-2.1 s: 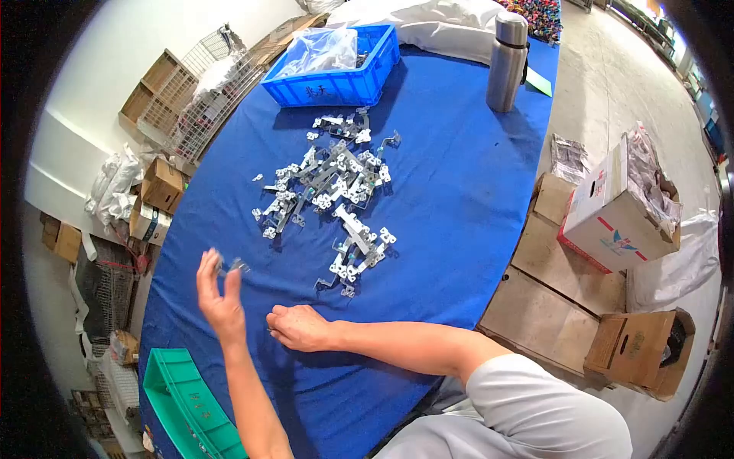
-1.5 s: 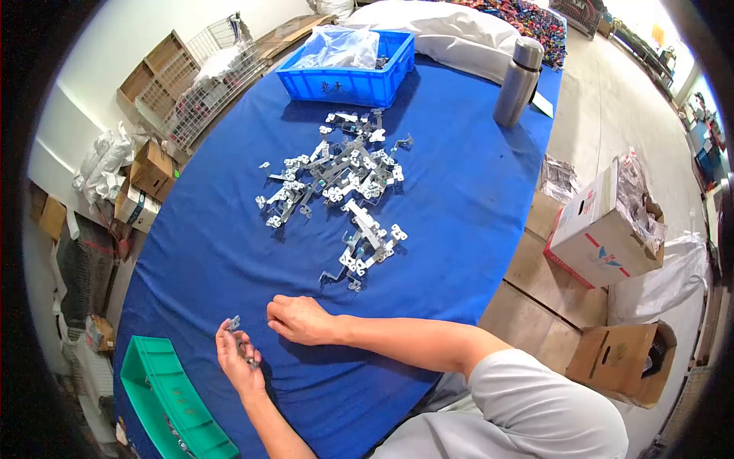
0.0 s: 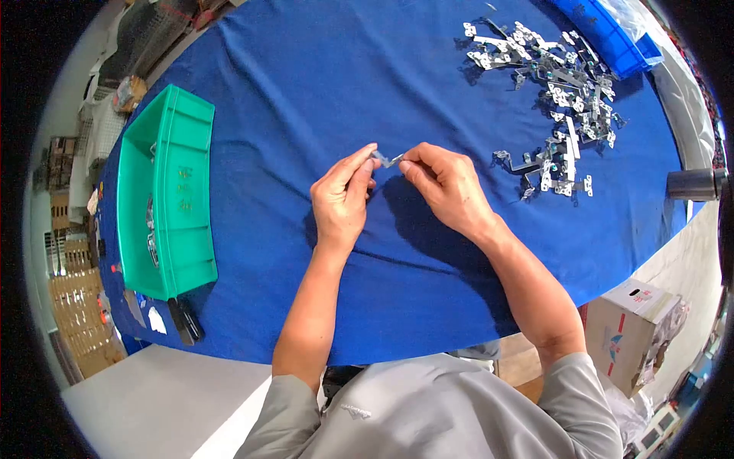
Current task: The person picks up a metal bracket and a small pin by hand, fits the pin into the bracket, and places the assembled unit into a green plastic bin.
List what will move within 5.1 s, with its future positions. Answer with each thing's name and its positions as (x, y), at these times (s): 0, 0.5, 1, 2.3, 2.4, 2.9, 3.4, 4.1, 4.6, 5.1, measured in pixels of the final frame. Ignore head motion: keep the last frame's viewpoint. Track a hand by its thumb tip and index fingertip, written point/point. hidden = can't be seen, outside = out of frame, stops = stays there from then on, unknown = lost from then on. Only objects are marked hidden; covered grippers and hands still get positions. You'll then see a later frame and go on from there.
bent metal bracket: (380, 157) (391, 169) (377, 158) (394, 171) (378, 156) (379, 158) (396, 171) (377, 155) (387, 164) (398, 173)
small metal pin: (398, 158) (402, 161) (418, 150) (419, 154) (418, 155) (401, 162) hidden hidden hidden hidden
left hand: (369, 164)/(374, 148) (378, 170)/(382, 155) (366, 162)/(371, 149) (377, 165)/(382, 151) (364, 160)/(369, 147) (363, 160)/(369, 145) (377, 171)/(385, 157) (361, 160)/(366, 144) (366, 164)/(372, 149) (378, 171)/(387, 156)
right hand: (405, 166)/(409, 166) (409, 163)/(399, 161) (415, 145)/(414, 155) (420, 139)/(415, 149) (416, 145)/(412, 154) (403, 167)/(406, 170) (405, 160)/(399, 165) (399, 165)/(398, 171) (405, 166)/(403, 168) (412, 150)/(406, 158)

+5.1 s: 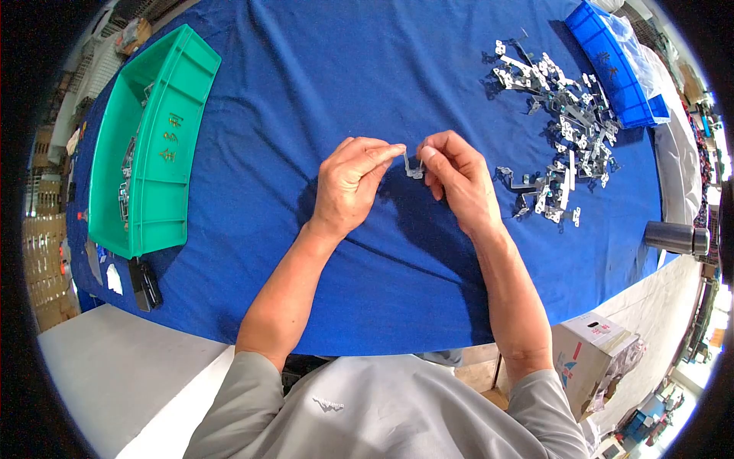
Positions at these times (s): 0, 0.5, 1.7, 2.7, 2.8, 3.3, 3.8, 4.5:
bent metal bracket: (407, 166) (389, 141) (390, 141) (408, 166) (409, 167) (389, 142) (401, 157) (389, 141)
left hand: (387, 160)/(401, 147) (371, 145)/(380, 132) (372, 147)/(380, 133) (388, 159)/(401, 148) (388, 161)/(401, 150) (369, 145)/(378, 131) (378, 153)/(390, 140) (369, 144)/(378, 131)
right hand: (427, 147)/(417, 154) (412, 159)/(411, 164) (416, 158)/(412, 163) (419, 156)/(412, 159) (424, 150)/(419, 156) (410, 162)/(412, 165) stops

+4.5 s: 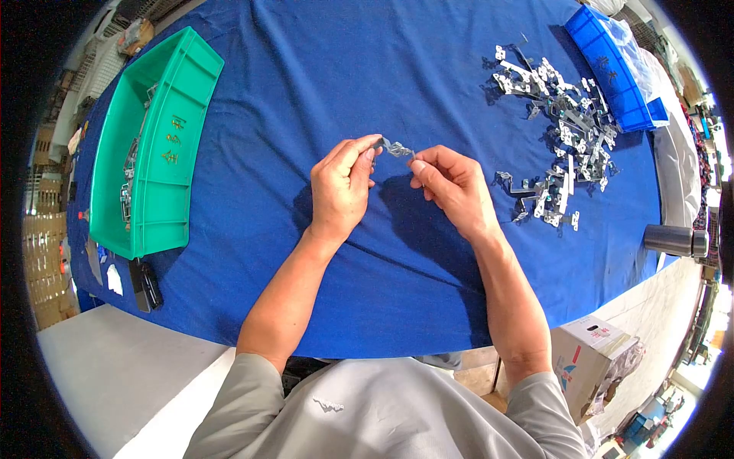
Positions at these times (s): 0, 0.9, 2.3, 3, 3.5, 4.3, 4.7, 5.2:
bent metal bracket: (390, 146) (405, 165) (406, 166) (384, 150) (361, 130) (371, 125) (384, 137) (395, 144)
small metal pin: (412, 161) (415, 157) (417, 157) (381, 128) (373, 118) (417, 135) (419, 145) (423, 150)
left hand: (371, 149)/(380, 136) (382, 160)/(395, 149) (383, 160)/(394, 150) (362, 148)/(369, 138) (345, 138)/(352, 127) (362, 130)/(366, 120) (370, 141)/(376, 130) (378, 145)/(388, 134)
right hand: (415, 163)/(410, 169) (421, 159)/(412, 158) (421, 158)/(410, 160) (430, 151)/(419, 151) (387, 123)/(391, 112) (416, 144)/(410, 146) (419, 157)/(417, 161) (422, 158)/(423, 162)

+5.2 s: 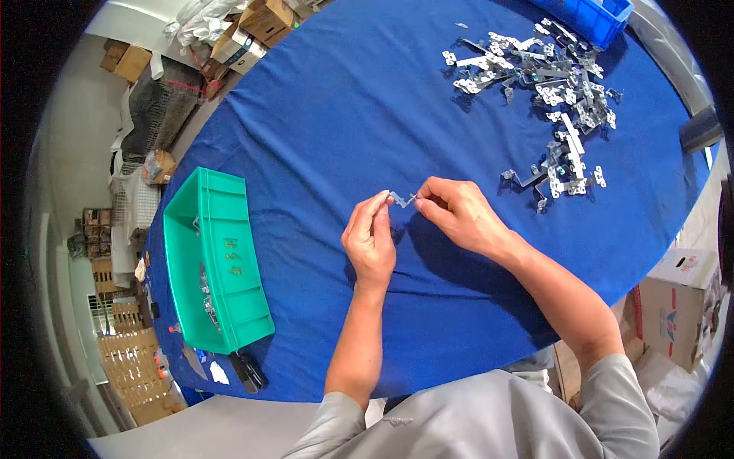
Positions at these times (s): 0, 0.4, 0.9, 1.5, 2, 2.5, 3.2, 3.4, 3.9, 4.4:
bent metal bracket: (396, 199) (412, 205) (426, 214) (402, 198) (414, 205) (428, 214) (407, 197) (408, 197) (415, 200) (402, 195)
small metal pin: (414, 197) (425, 201) (432, 190) (424, 202) (424, 199) (435, 181) (422, 201) stops
left hand: (383, 206)/(387, 194) (395, 208)/(400, 197) (406, 210)/(411, 201) (389, 205)/(389, 192) (397, 208)/(401, 198) (409, 210)/(413, 202) (392, 208)/(396, 194) (391, 206)/(394, 193) (399, 206)/(404, 194) (387, 204)/(391, 193)
right hand: (419, 202)/(425, 203) (432, 206)/(431, 197) (436, 190)/(436, 199) (430, 207)/(434, 207) (433, 205)/(427, 195) (435, 187)/(435, 195) (425, 208)/(430, 212) (428, 206)/(433, 205) (430, 207)/(429, 206) (428, 200)/(429, 207)

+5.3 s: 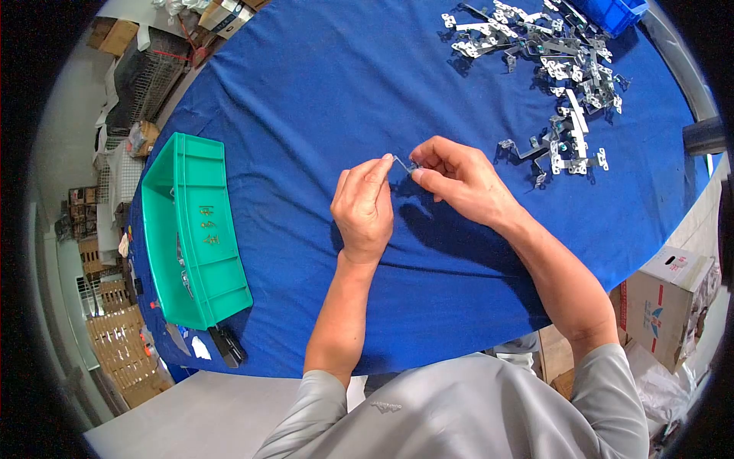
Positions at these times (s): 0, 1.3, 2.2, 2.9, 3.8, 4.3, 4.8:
small metal pin: hidden hidden (411, 163) (414, 164) (433, 141) (409, 165) hidden
right hand: (417, 169)/(419, 167) (419, 167)/(424, 168) (416, 167)/(417, 172) (417, 169)/(422, 172) (432, 145)/(432, 151) (414, 168)/(416, 171) (419, 169)/(428, 170)

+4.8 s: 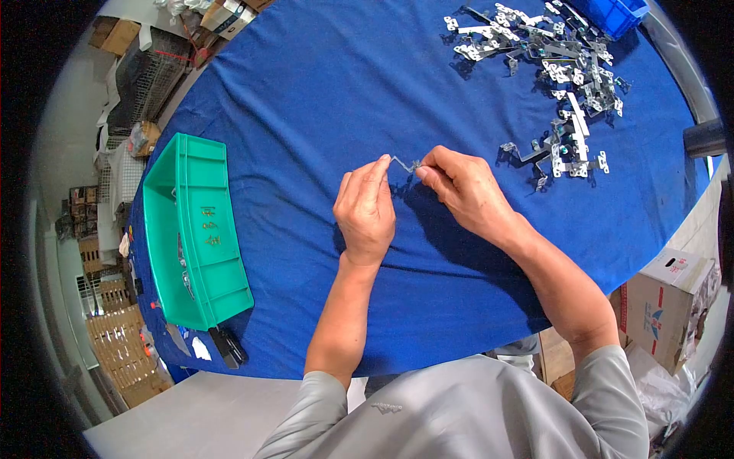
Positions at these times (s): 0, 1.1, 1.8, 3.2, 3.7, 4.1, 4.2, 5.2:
bent metal bracket: (401, 163) (401, 165) (392, 160) (416, 171) (395, 160) stops
small metal pin: hidden (437, 152) (411, 168) (428, 143) (413, 167) hidden hidden hidden
right hand: (421, 171)/(430, 173) (436, 146)/(434, 154) (419, 175)/(422, 176) (429, 154)/(432, 151) (420, 172)/(421, 177) (424, 172)/(429, 170) (424, 172)/(429, 169) (417, 172)/(419, 179)

